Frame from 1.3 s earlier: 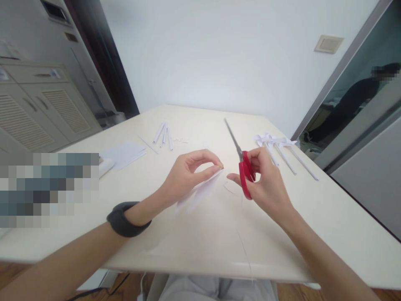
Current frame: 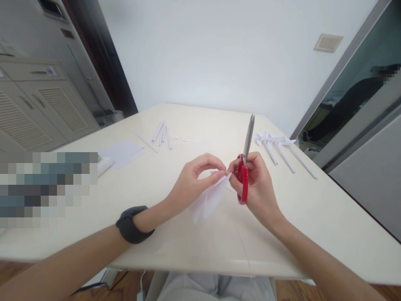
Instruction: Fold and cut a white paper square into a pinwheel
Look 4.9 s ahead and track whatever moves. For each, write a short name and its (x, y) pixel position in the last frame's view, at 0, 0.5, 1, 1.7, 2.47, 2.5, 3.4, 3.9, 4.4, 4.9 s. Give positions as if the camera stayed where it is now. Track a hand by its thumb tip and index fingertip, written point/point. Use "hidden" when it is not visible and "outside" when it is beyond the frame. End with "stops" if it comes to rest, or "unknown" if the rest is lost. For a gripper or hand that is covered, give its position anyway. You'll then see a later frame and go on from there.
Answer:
red-handled scissors: (245, 164) (243, 164) (233, 172) (228, 173) (229, 174) (229, 174) (241, 172) (245, 190) (240, 191) (240, 191)
white paper square: (209, 197) (208, 195) (206, 189) (200, 192) (201, 191) (200, 191) (218, 196) (222, 199) (222, 180) (224, 182)
left hand: (226, 172)/(226, 174) (225, 171)/(225, 173) (221, 169)/(222, 169) (219, 166)/(219, 167) (220, 166)/(220, 166) (220, 166)/(220, 166) (225, 173)/(222, 172) (226, 175)/(223, 173) (215, 164)/(214, 158) (222, 177)/(225, 160)
right hand: (231, 177)/(240, 167) (228, 176)/(240, 167) (224, 182)/(234, 175) (224, 189)/(233, 173) (229, 186)/(238, 175) (230, 186)/(238, 176) (241, 175)/(244, 171) (243, 187)/(241, 185) (239, 173)/(240, 177) (235, 171)/(237, 175)

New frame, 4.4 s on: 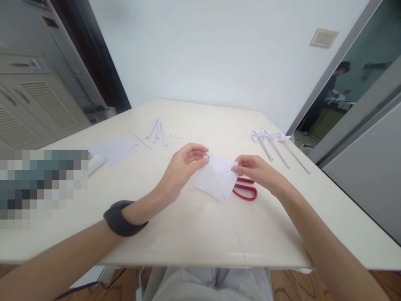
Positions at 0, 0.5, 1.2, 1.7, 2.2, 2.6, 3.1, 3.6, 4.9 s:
white paper square: (217, 176) (219, 177) (213, 190) (213, 193) (211, 191) (208, 192) (208, 193) (208, 196) (212, 194)
left hand: (210, 160)/(209, 153) (217, 173)/(220, 156) (217, 169)/(219, 171) (218, 175)/(219, 174) (216, 173)/(220, 173) (217, 172)/(221, 173) (218, 173)/(222, 172) (220, 175)/(223, 172) (219, 173)/(220, 172)
right hand: (234, 168)/(235, 173) (230, 166)/(232, 171) (229, 169)/(228, 173) (224, 173)/(226, 178) (222, 169)/(226, 176) (229, 168)/(227, 169) (231, 172)/(226, 176) (231, 171)/(225, 177) (234, 170)/(226, 174)

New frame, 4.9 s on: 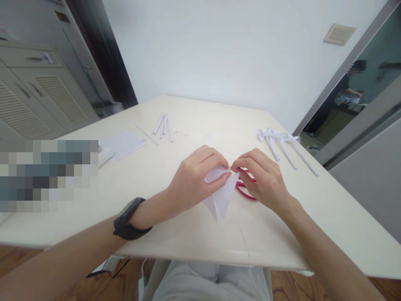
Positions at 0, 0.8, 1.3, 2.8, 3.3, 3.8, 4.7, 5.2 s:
red-handled scissors: (242, 186) (242, 186) (242, 186) (242, 186) (239, 180) (238, 171) (235, 167) (235, 169)
white paper square: (220, 191) (217, 191) (216, 190) (214, 184) (198, 187) (200, 182) (204, 178) (199, 188)
left hand: (227, 170)/(228, 169) (225, 170)/(229, 169) (225, 169)/(230, 168) (229, 171)/(232, 171) (225, 159)/(224, 160) (221, 156)/(220, 157) (223, 163)/(225, 163) (224, 163)/(223, 164)
right hand: (242, 168)/(234, 172) (239, 168)/(234, 172) (238, 168)/(235, 170) (237, 170)/(236, 173) (244, 184)/(242, 182) (244, 177)/(252, 179) (230, 177)/(240, 164) (233, 180)/(239, 165)

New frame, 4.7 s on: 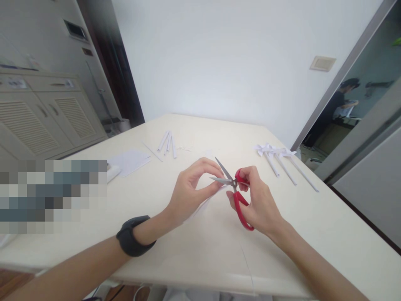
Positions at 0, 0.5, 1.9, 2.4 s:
red-handled scissors: (236, 186) (236, 187) (243, 179) (246, 195)
white paper square: (207, 197) (203, 207) (210, 206) (223, 204)
right hand: (231, 195)/(240, 182) (234, 197)/(239, 184) (236, 185)/(245, 182) (248, 197)/(248, 195)

